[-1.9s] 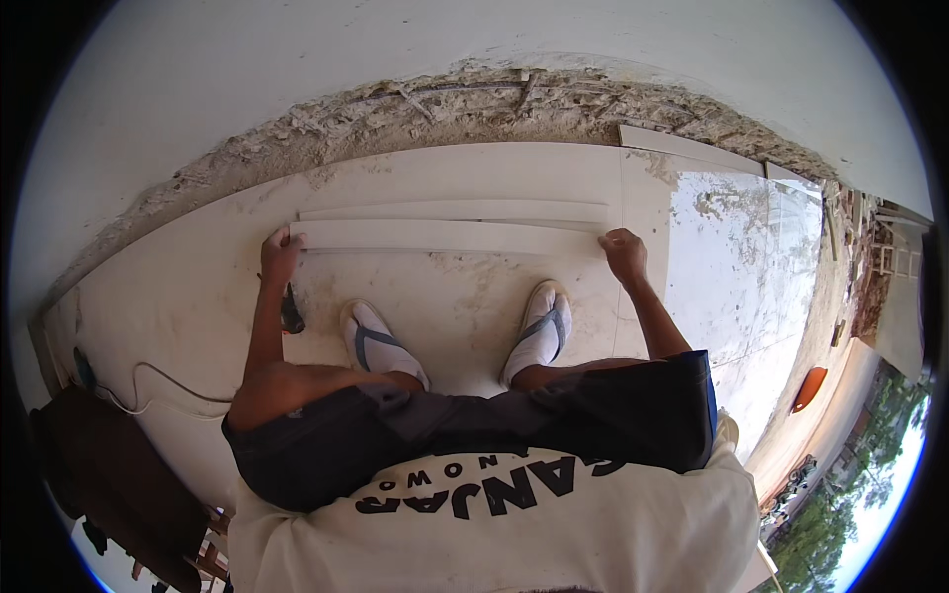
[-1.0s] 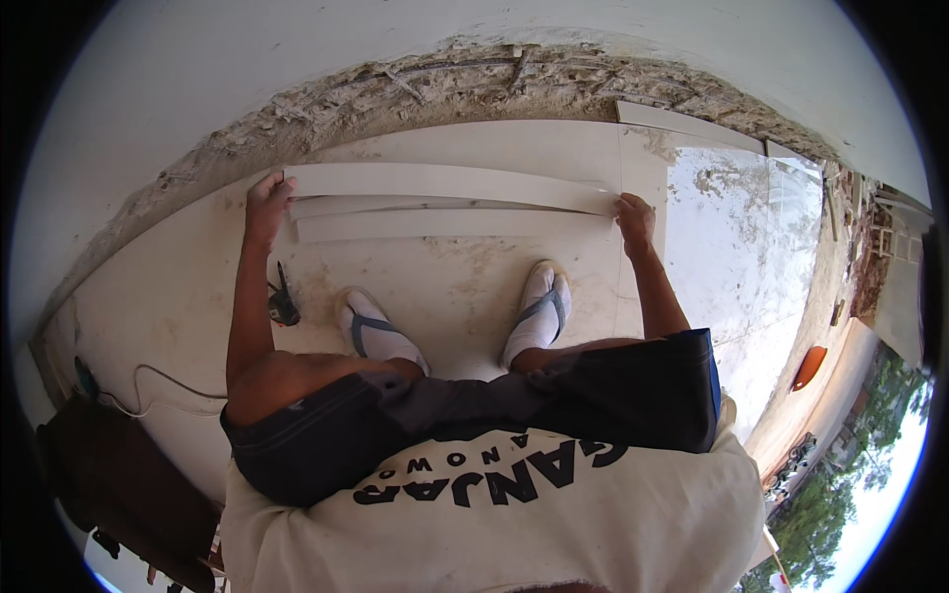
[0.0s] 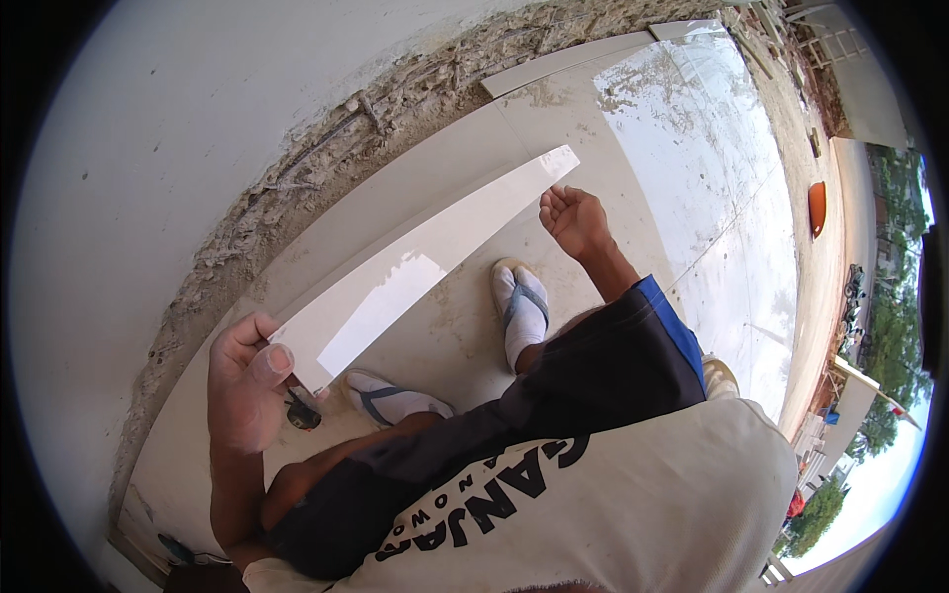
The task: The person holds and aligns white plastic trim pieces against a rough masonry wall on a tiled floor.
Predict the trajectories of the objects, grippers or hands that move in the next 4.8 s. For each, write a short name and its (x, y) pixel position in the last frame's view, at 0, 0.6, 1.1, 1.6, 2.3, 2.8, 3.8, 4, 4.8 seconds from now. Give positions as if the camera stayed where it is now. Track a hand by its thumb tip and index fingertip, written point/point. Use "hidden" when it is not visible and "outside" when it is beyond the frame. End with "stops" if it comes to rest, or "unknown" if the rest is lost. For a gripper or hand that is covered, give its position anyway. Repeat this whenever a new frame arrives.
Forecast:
long white trim strip: (442, 245) (478, 245) (490, 262) (472, 257) (424, 222) (399, 223) (352, 175) stops
left hand: (282, 345)/(291, 345) (313, 389)/(323, 374) (360, 418)/(355, 398) (308, 375)/(327, 364) (249, 307)/(269, 315) (247, 299)/(255, 300) (253, 284)/(247, 274) stops
right hand: (566, 191)/(554, 189) (564, 191)/(553, 189) (569, 190)/(562, 192) (572, 184)/(566, 188) (575, 154)/(577, 160) (573, 150)/(572, 156) (485, 90)/(494, 93) stops

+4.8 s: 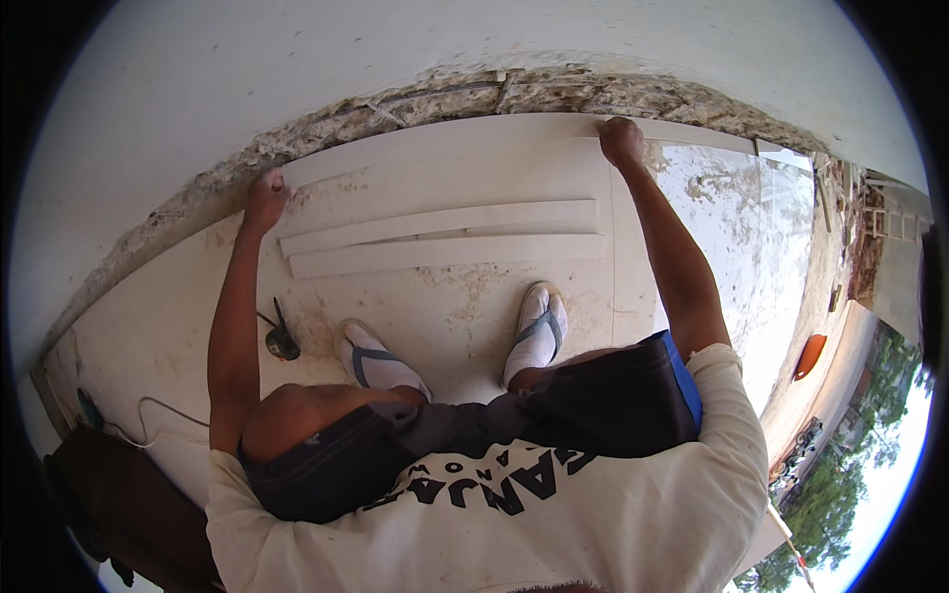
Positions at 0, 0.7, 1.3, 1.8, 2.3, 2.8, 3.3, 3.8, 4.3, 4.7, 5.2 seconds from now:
left hand: (291, 188)/(287, 183) (291, 188)/(288, 182) (293, 188)/(291, 178) (294, 188)/(292, 178) (294, 186)/(291, 173) (297, 186)/(295, 173) (299, 186)/(293, 173) (298, 185)/(294, 173) (297, 167)/(287, 179) (298, 164)/(287, 183) (304, 161)/(288, 172)

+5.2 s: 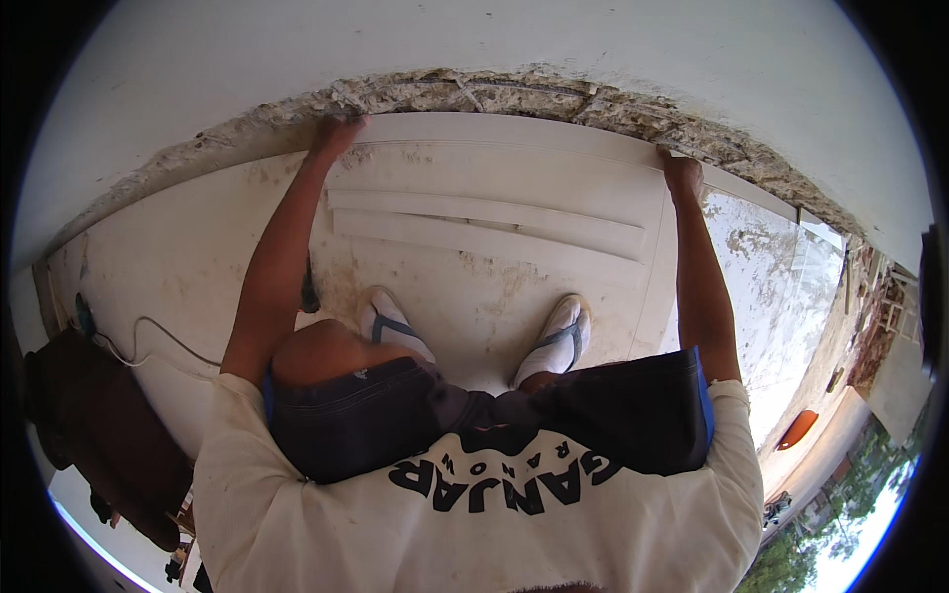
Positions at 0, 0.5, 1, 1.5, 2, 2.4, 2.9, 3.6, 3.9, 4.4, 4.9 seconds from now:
left hand: (369, 118)/(348, 126) (368, 114)/(349, 121) (370, 130)/(351, 140) (366, 129)/(343, 124) (370, 133)/(360, 130) (364, 134)/(358, 133) stops
right hand: (658, 149)/(677, 167) (656, 148)/(675, 164) (660, 164)/(673, 177) (660, 155)/(670, 170) (666, 160)/(673, 172) (656, 164)/(671, 161) (653, 164)/(663, 160) (653, 172)/(661, 166) (651, 181)/(662, 168) (652, 184)/(656, 163) (663, 182)/(668, 167)

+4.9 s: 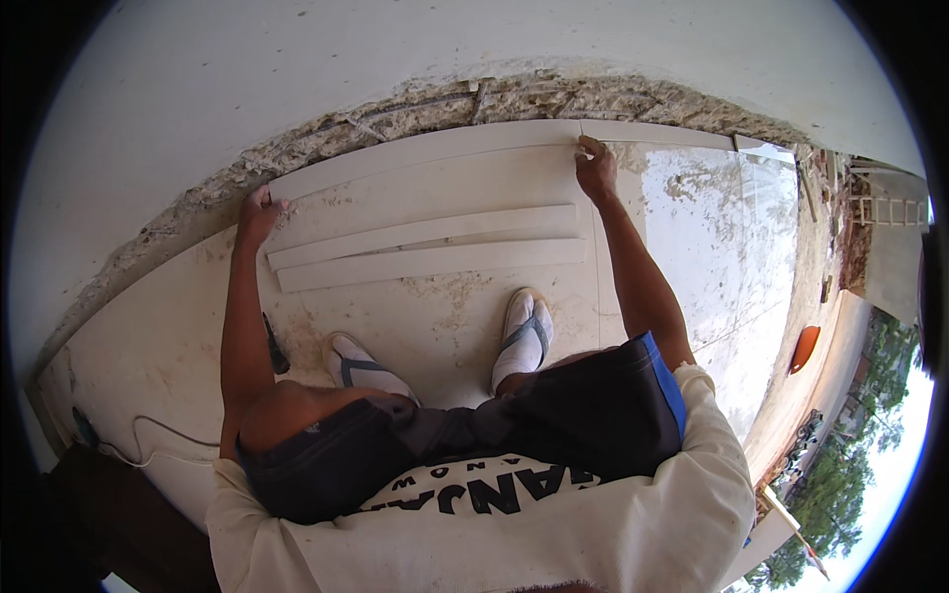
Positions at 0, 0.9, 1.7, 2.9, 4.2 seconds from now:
long white trim strip: (426, 147) (400, 195) (408, 200) stops
long white trim strip: (430, 261) (430, 261) (425, 260) (415, 154) (418, 153)
left hand: (284, 200)/(283, 191) (264, 248)/(252, 235) (300, 283)/(275, 277) (281, 205)/(276, 201) (283, 201)/(273, 194)
right hand: (580, 154)/(582, 138) (560, 190)/(565, 172) (584, 243)/(591, 243) (575, 131)/(579, 135) (579, 128)/(579, 133)

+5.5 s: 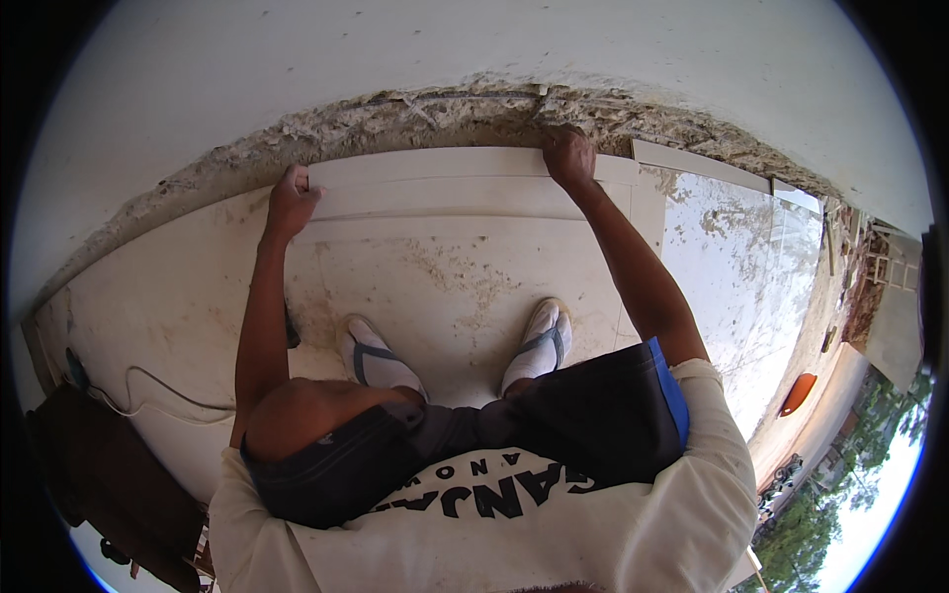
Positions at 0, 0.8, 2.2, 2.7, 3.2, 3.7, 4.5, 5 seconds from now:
long white trim strip: (457, 162) (461, 162) (470, 154) (467, 149) (467, 136) (468, 138) (474, 139) (475, 137)
left hand: (319, 189)/(313, 179) (320, 189)/(315, 179) (317, 178)/(317, 170) (319, 173)/(314, 160) (319, 163)/(307, 155) (326, 166)/(316, 159) stops
right hand: (545, 136)/(547, 132) (560, 137)/(561, 136) (658, 191)/(662, 191) (630, 166)/(637, 174) (631, 149)/(635, 157) (629, 154)/(635, 157) (632, 156)/(635, 157) (637, 156)/(635, 155)

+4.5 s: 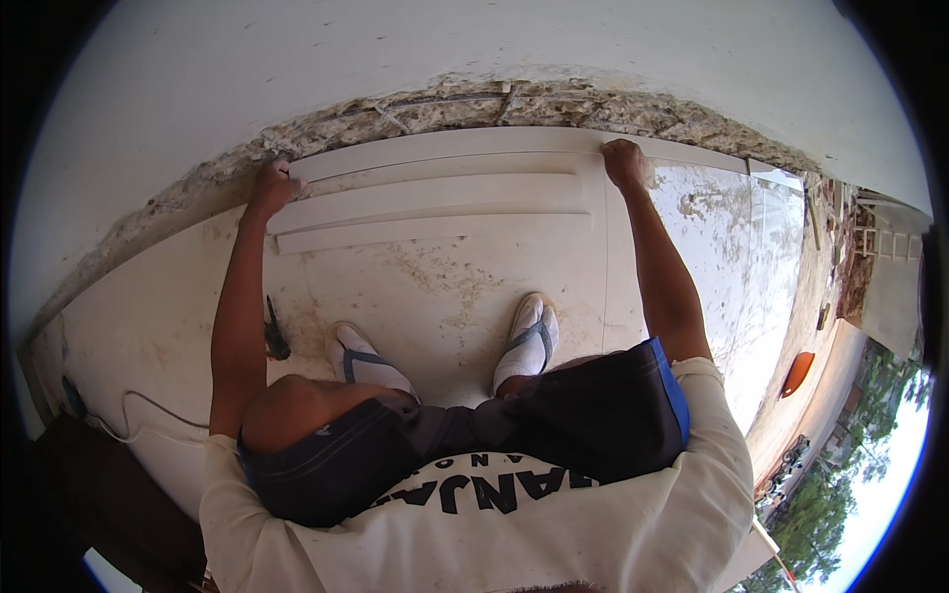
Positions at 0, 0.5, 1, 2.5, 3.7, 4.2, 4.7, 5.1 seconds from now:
long white trim strip: (446, 144) (447, 142) (445, 143) (412, 144) (646, 189) (581, 182) (498, 185) (472, 181)
left hand: (302, 182)/(294, 176) (302, 182)/(296, 175) (298, 184)/(293, 175) (221, 174)/(231, 154) (436, 239)/(455, 219) (383, 212)/(407, 204) (324, 195)/(347, 188) (299, 197)/(318, 189)
right hand: (602, 148)/(605, 149) (607, 148)/(605, 148) (605, 154)/(608, 151) (503, 153)/(495, 123) (688, 187)/(682, 167) (611, 182)/(612, 172) (517, 192)/(511, 195) (482, 190)/(471, 199)

